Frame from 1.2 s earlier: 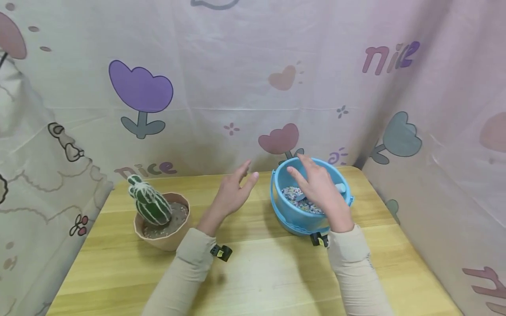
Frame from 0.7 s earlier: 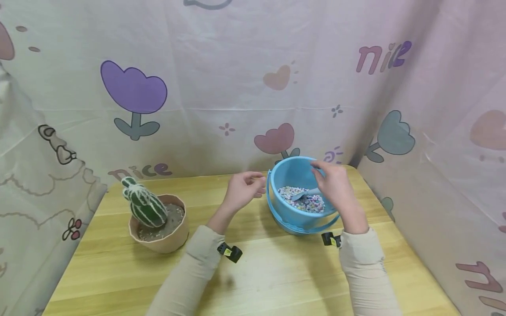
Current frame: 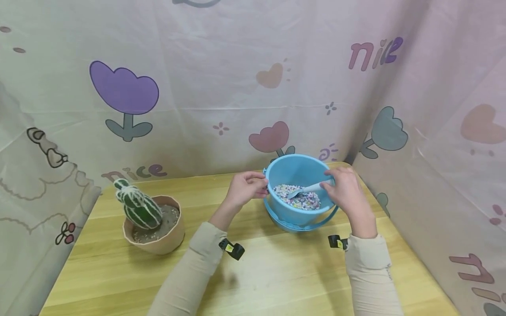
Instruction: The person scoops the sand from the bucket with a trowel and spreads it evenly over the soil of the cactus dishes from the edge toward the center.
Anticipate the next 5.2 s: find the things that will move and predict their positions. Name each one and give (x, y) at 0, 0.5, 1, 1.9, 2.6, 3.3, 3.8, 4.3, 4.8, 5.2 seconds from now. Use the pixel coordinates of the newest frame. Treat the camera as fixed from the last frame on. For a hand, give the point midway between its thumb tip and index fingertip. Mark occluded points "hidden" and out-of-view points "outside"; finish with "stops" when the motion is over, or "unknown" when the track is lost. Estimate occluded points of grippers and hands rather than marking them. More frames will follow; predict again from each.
light blue plastic trowel: (305, 190) (303, 187) (298, 180) (297, 171) (296, 180) (301, 174) (298, 176) (300, 181) (303, 184) (303, 186)
right hand: (321, 179) (317, 176) (303, 171) (300, 159) (295, 162) (301, 158) (294, 164) (295, 165) (299, 165) (300, 166)

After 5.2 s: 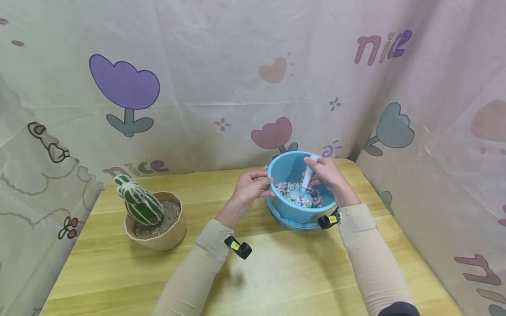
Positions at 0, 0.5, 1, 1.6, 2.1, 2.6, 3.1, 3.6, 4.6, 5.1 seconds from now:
light blue plastic trowel: (305, 184) (304, 184) (305, 183) (308, 178) (311, 174) (312, 172) (311, 170) (302, 167) (264, 165) (243, 170)
left hand: (268, 178) (268, 179) (268, 178) (268, 178) (267, 178) (268, 178) (267, 178) (257, 177) (188, 195) (123, 226)
right hand: (303, 164) (301, 167) (304, 164) (312, 158) (321, 153) (324, 150) (324, 148) (317, 146) (277, 144) (257, 148)

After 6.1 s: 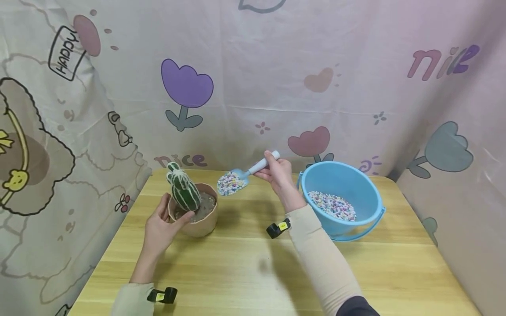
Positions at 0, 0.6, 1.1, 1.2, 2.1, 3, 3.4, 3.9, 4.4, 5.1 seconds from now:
light blue plastic trowel: (247, 174) (238, 175) (234, 175) (234, 175) (231, 176) stops
left hand: (170, 204) (174, 206) stops
right hand: (259, 155) (249, 156) (245, 156) (244, 156) (239, 156) stops

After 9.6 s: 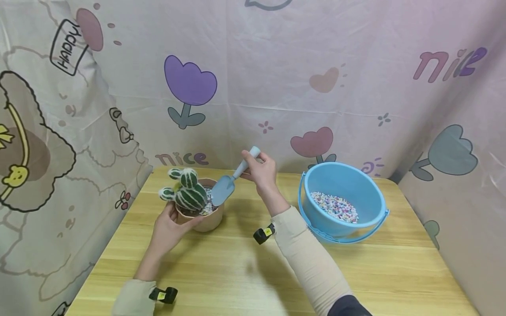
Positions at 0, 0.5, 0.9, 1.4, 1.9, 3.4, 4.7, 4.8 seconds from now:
light blue plastic trowel: (234, 176) (232, 177) (234, 176) (231, 176) (235, 172) (293, 157) (352, 162) (353, 164)
left hand: (184, 209) (187, 208) (189, 208) (190, 208) (189, 208) (246, 212) (303, 188) (303, 188)
right hand: (238, 153) (236, 152) (235, 151) (232, 151) (238, 147) (309, 134) (375, 141) (375, 143)

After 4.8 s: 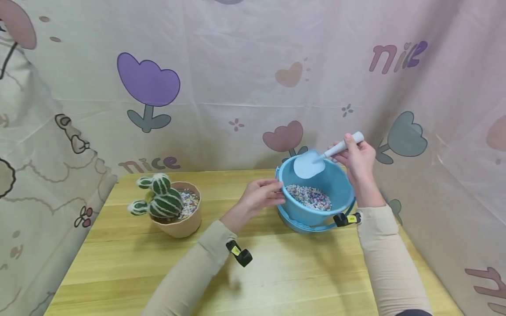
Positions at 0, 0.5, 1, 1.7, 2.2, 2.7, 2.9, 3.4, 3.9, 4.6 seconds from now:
light blue plastic trowel: (323, 156) (321, 166) (310, 172) (307, 177) (308, 182) (310, 187) (310, 187) (313, 184) (315, 183) (322, 178)
right hand: (342, 136) (329, 146) (311, 157) (309, 162) (306, 164) (306, 171) (306, 170) (310, 166) (316, 161) (329, 155)

